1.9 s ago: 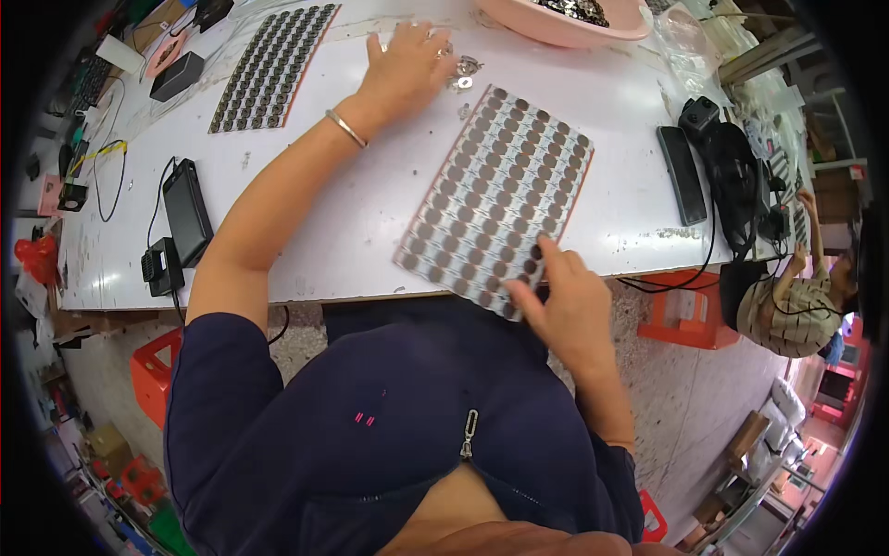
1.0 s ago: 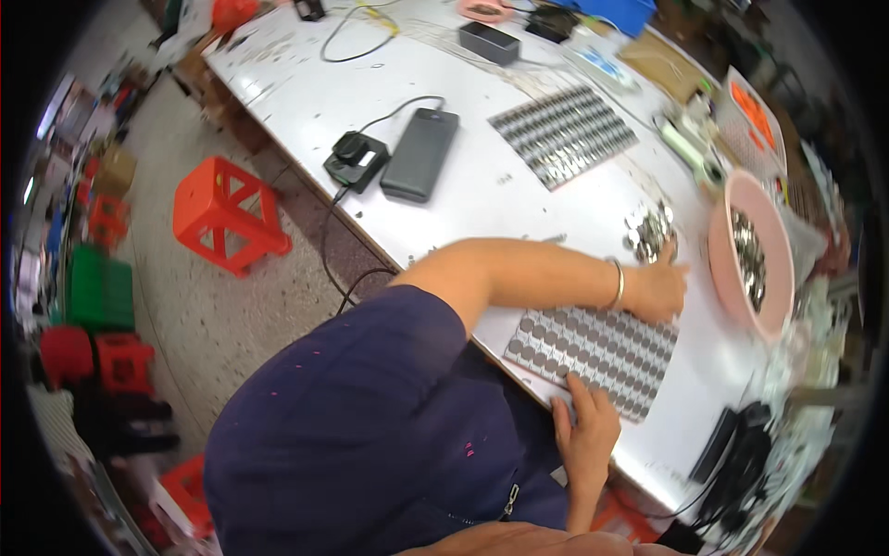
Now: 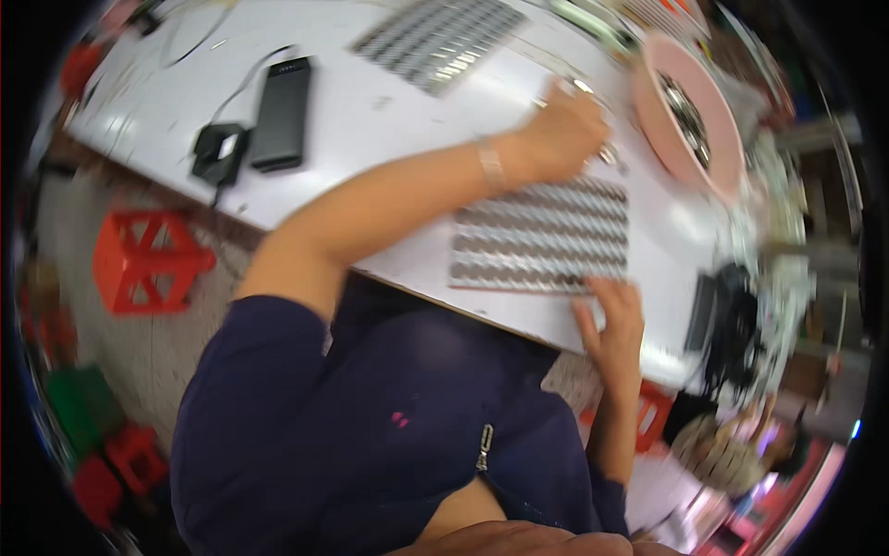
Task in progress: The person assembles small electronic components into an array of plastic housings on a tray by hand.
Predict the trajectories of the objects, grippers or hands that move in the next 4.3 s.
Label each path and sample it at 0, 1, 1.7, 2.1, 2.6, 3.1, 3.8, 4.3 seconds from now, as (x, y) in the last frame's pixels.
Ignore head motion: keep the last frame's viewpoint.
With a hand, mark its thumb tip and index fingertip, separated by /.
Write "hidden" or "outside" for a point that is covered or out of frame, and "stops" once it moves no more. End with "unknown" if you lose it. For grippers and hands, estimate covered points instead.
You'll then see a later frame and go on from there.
white sheet of round grey pads: (542, 236) (546, 256) (542, 255) (532, 246) stops
small round metal component: hidden (631, 174) (643, 243) (642, 246) (650, 275) (613, 320) (602, 322) (602, 319)
left hand: (586, 158)/(594, 144) (541, 289)/(570, 237) (556, 288)/(588, 232) (557, 293)/(586, 233) (555, 294)/(586, 233) (550, 316)/(602, 266) unknown
right hand: (575, 304)/(588, 273) (634, 177)/(630, 175) (666, 248)/(662, 235) (646, 249)/(645, 241) (654, 278)/(655, 272) (617, 318)/(613, 312) (608, 321)/(607, 318) (596, 327)/(605, 313)

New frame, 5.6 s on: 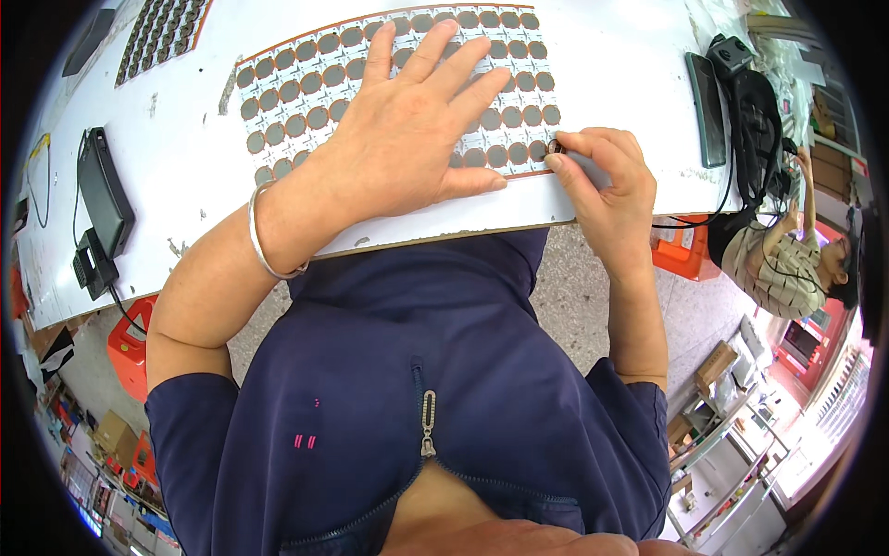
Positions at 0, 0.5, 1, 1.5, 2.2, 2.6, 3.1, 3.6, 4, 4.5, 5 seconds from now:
small round metal component: hidden hidden outside (567, 95) (551, 117) (553, 108) (555, 112) stops
small round metal component: outside outside outside outside outside outside outside outside outside outside (561, 76)
left hand: (484, 174)/(503, 73) (487, 176)/(501, 73) (491, 184)/(506, 83) (481, 178)/(502, 77) (484, 178)/(506, 77) (485, 168)/(508, 69) (525, 169)/(525, 75) (533, 171)/(540, 75) (506, 177)/(512, 78) (503, 181)/(508, 84) (487, 175)/(486, 62)
right hand: (554, 161)/(563, 139) (565, 150)/(569, 125) outside (573, 87)/(564, 80) (556, 114)/(557, 110) (550, 119)/(554, 100) (575, 110)/(576, 98) (585, 119)/(589, 108) (566, 124)/(575, 105) outside (570, 72)/(557, 65)

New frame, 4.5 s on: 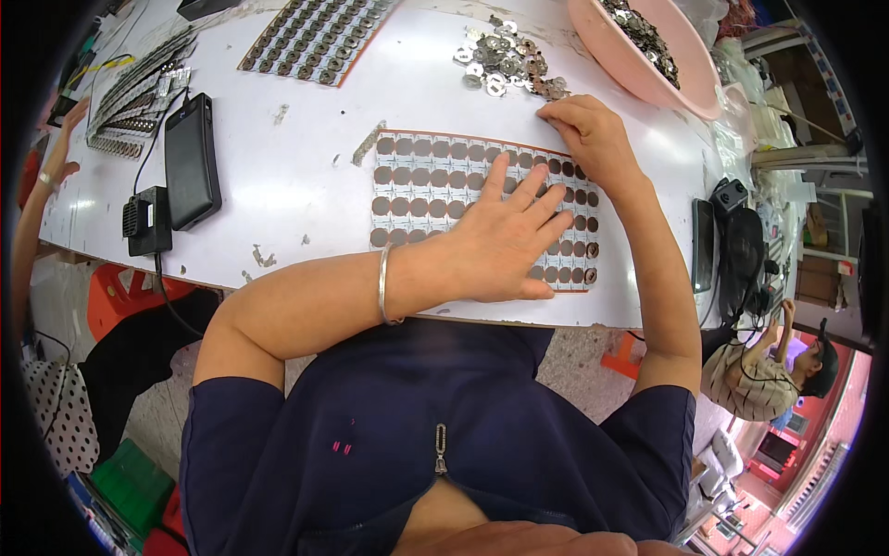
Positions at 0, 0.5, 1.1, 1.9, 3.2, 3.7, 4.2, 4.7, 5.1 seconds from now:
small round metal component: (542, 114) (603, 217) (591, 221) stops
small round metal component: hidden hidden hidden hidden hidden (620, 175) (612, 214) (609, 215) (586, 194)
small round metal component: hidden hidden hidden hidden (549, 84) (605, 154) stops
small round metal component: hidden hidden hidden hidden hidden (625, 167) (620, 189) stops
left hand: (543, 288)/(563, 214) (532, 281)/(553, 195) (532, 280)/(552, 196) (533, 281)/(553, 197) (538, 290)/(555, 203) (530, 286)/(552, 199) stops
right hand: (551, 119)/(545, 107) (607, 212)/(599, 204) (591, 214)/(585, 201) (586, 225)/(594, 215) (560, 93)/(559, 82) (628, 168)/(624, 159) (624, 217)/(625, 206) (610, 224)/(609, 220) (590, 192)/(585, 189)

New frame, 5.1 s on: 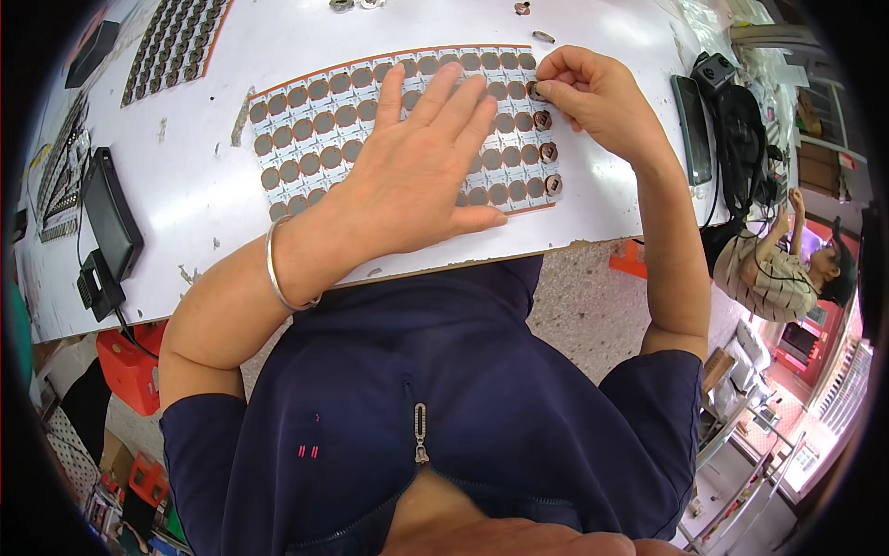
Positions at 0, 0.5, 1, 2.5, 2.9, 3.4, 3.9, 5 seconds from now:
small round metal component: (543, 38) (543, 38) (543, 38) (543, 38) (565, 52) (543, 64) (529, 60) (532, 59)
right hand: (540, 87)/(533, 85) (512, 92)/(518, 73) (503, 89)/(510, 74) (568, 32)/(559, 21) (563, 59)/(555, 44) (546, 67)/(543, 57) (533, 62)/(531, 54) (583, 78)/(581, 63)

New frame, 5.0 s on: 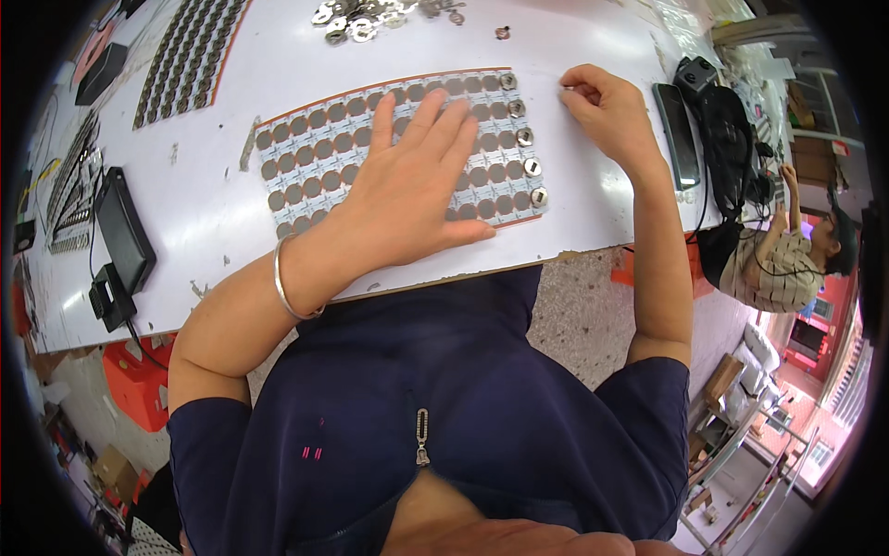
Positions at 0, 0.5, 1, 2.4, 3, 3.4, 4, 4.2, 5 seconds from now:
small round metal component: (565, 89) (495, 82) stops
small round metal component: (503, 32) (503, 32) (503, 32) (501, 110) stops
small round metal component: hidden hidden hidden hidden hidden (452, 19) (505, 78) (492, 94) (480, 81)
right hand: (561, 95)/(559, 80) (502, 79)/(499, 74) (498, 80)/(501, 73) (514, 104)/(506, 95) (503, 114)/(512, 101) (493, 67)/(497, 54) (509, 72)/(507, 68) (497, 98)/(495, 92) (487, 74)/(486, 72)

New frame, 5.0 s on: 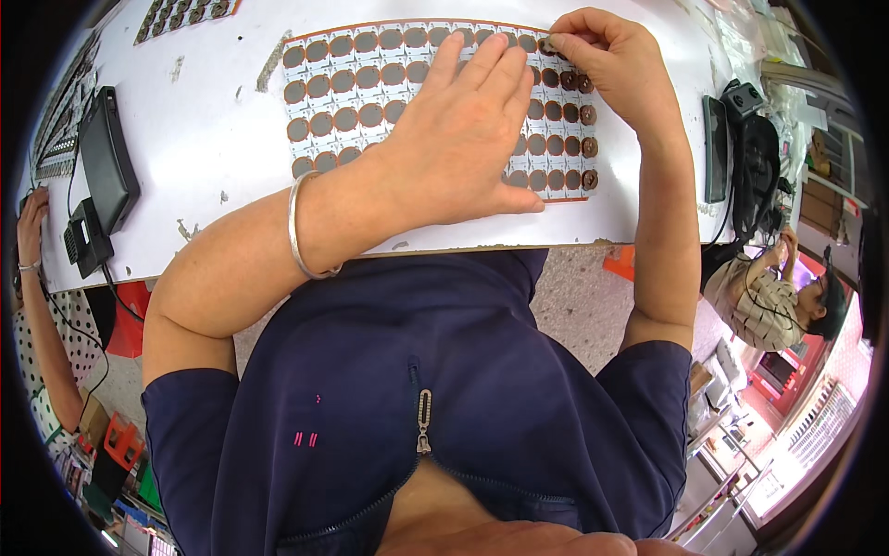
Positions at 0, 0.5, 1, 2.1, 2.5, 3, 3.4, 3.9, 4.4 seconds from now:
small round metal component: hidden hidden hidden outside (592, 22) (597, 102) (588, 84) (565, 110) (568, 112)
right hand: (554, 39)/(552, 37) (554, 42)/(553, 41) (547, 50)/(552, 39) outside (591, 42)/(579, 22) (603, 106)/(594, 81) (594, 83)/(580, 69) (573, 105)/(558, 79) (572, 112)/(578, 96)

